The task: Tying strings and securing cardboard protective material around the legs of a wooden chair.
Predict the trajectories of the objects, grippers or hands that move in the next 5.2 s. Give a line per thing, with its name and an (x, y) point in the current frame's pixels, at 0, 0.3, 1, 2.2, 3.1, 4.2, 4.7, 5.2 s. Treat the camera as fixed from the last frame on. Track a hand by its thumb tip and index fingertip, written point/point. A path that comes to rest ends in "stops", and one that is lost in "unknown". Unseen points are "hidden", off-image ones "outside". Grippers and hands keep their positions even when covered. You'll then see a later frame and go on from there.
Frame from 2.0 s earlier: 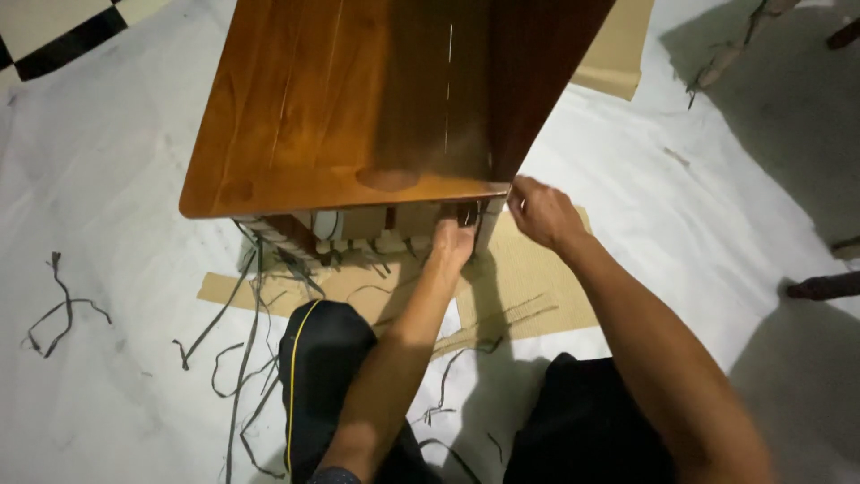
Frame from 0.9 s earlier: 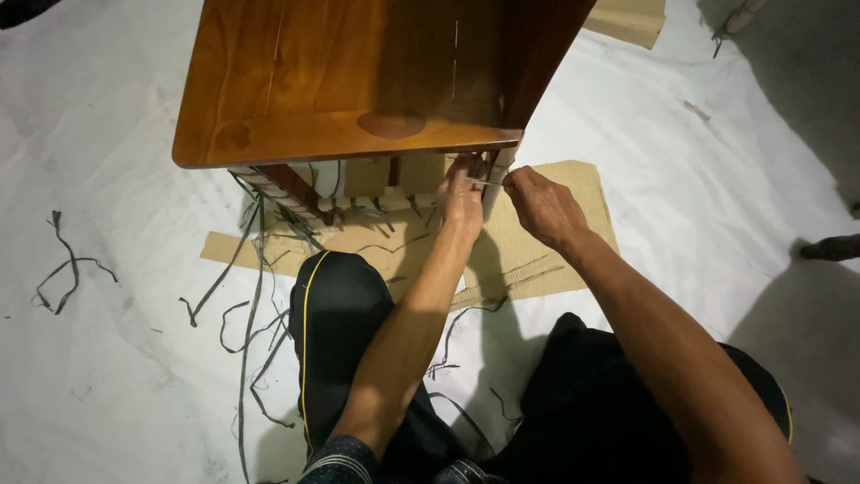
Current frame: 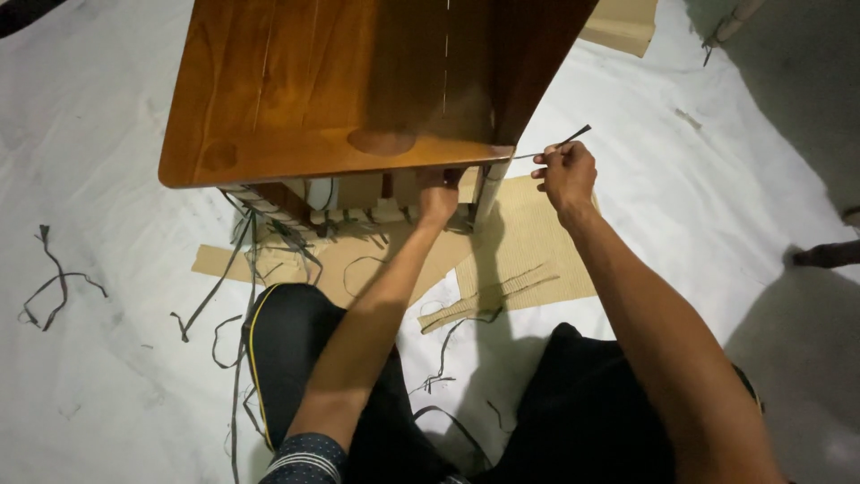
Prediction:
short black string: (524, 156) (527, 155) (478, 159) (490, 176) stops
left hand: (453, 183)/(449, 187) (439, 190)/(432, 187) (423, 191)/(421, 193) (474, 193)/(475, 194) (460, 198)/(466, 192) (481, 198)/(482, 196) (476, 192)/(490, 178) (475, 192)/(475, 184)
right hand: (551, 150)/(553, 153) (542, 141)/(543, 147) (521, 166)/(516, 165) (508, 188)/(498, 189) (511, 193)/(506, 185) (492, 193)/(487, 187) (497, 193)/(492, 191) (500, 186)/(500, 190)

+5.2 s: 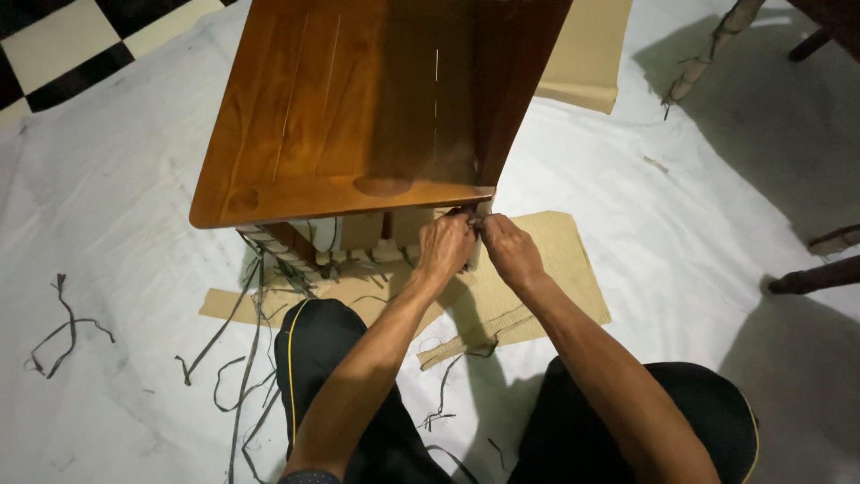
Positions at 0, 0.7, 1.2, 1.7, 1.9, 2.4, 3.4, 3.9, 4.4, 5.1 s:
left hand: (466, 234)/(467, 226) (475, 226)/(474, 231) (457, 220)/(457, 213) (459, 224)/(459, 214) (458, 225)/(456, 215) (467, 217)/(469, 215) (477, 222)/(473, 223) (477, 220)/(476, 223) (480, 216)/(480, 224) (485, 219)/(482, 220)

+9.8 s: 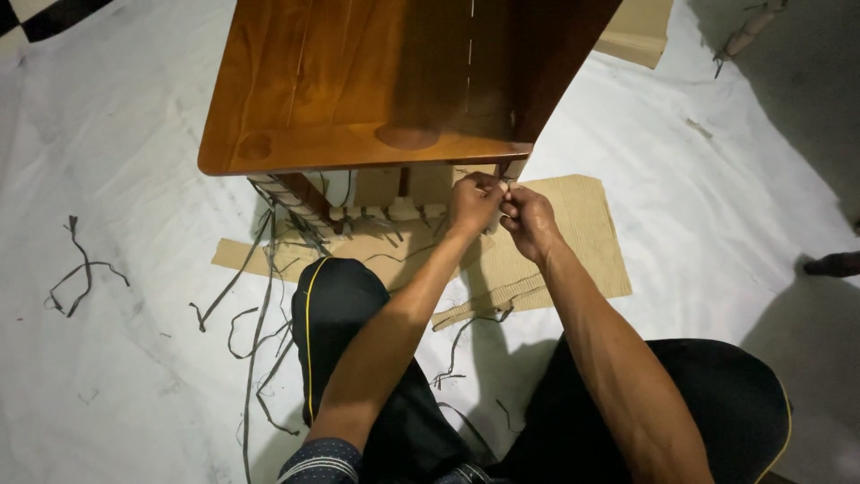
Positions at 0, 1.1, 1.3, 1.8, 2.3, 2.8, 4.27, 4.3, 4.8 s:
left hand: (506, 191)/(501, 190) (486, 198)/(488, 197) (493, 195)/(494, 195) (495, 195)/(499, 190) (497, 191)/(495, 186) (494, 190)/(495, 182) (447, 231)/(442, 218) (442, 241)/(437, 229) (416, 296)/(404, 279)
right hand: (511, 192)/(508, 194) (508, 193)/(504, 197) (510, 193)/(505, 197) (508, 193)/(505, 195) (522, 191)/(521, 195) (509, 193)/(502, 195) (542, 292)/(538, 298) (541, 298)/(538, 304) (512, 320)/(514, 317)

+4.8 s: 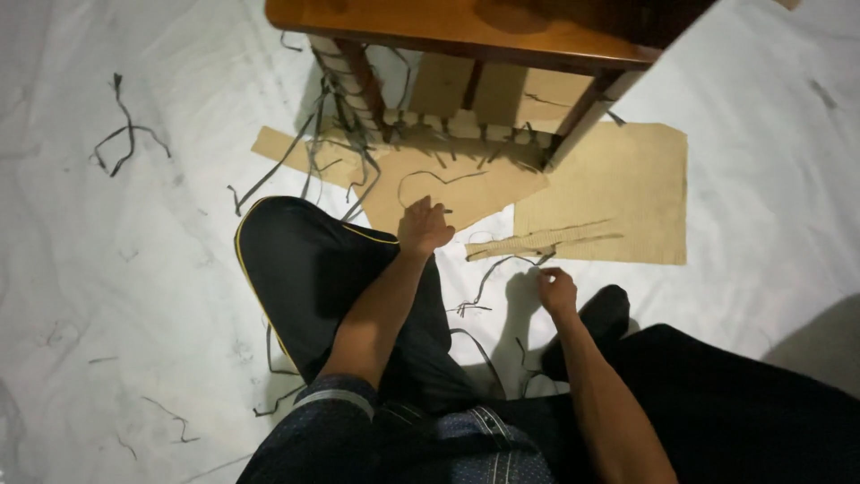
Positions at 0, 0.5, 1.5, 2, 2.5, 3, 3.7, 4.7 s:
thin dark string: (421, 172) (429, 152) (553, 243) (683, 170) (685, 135) (621, 107) (597, 100) (589, 113)
left hand: (451, 228)/(440, 209) (464, 198)/(450, 184) (554, 246)/(554, 242) (527, 143)/(533, 131) (565, 116)/(547, 108) (557, 114)/(551, 109) (554, 114)/(552, 109) (544, 122)/(549, 118)
right hand: (542, 271)/(544, 269) (544, 289)/(546, 286) (547, 243)/(545, 240) (704, 118)/(681, 128) (647, 127)/(657, 131) (598, 126)/(613, 125) (578, 123)/(581, 120) (587, 136)/(580, 135)

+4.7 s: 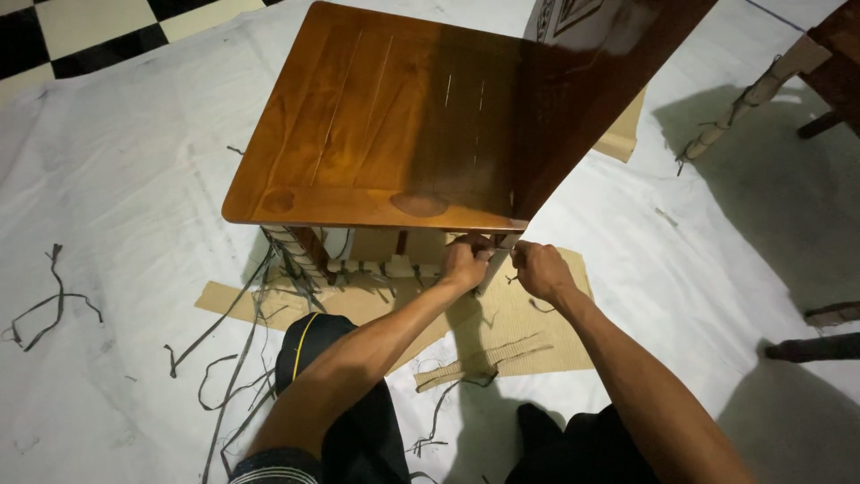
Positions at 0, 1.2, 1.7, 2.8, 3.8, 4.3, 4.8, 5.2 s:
left hand: (485, 255)/(489, 251) (493, 256)/(490, 256) (495, 256)/(493, 254) (503, 249)/(499, 248) (499, 273)/(496, 268) (520, 293)/(519, 282) (521, 298)/(518, 277) (512, 284)/(512, 262)
right hand: (521, 267)/(516, 266) (518, 266)/(514, 263) (512, 264)/(508, 262) (510, 261)/(507, 270) (521, 276)/(520, 275) (516, 282)/(515, 282) stops

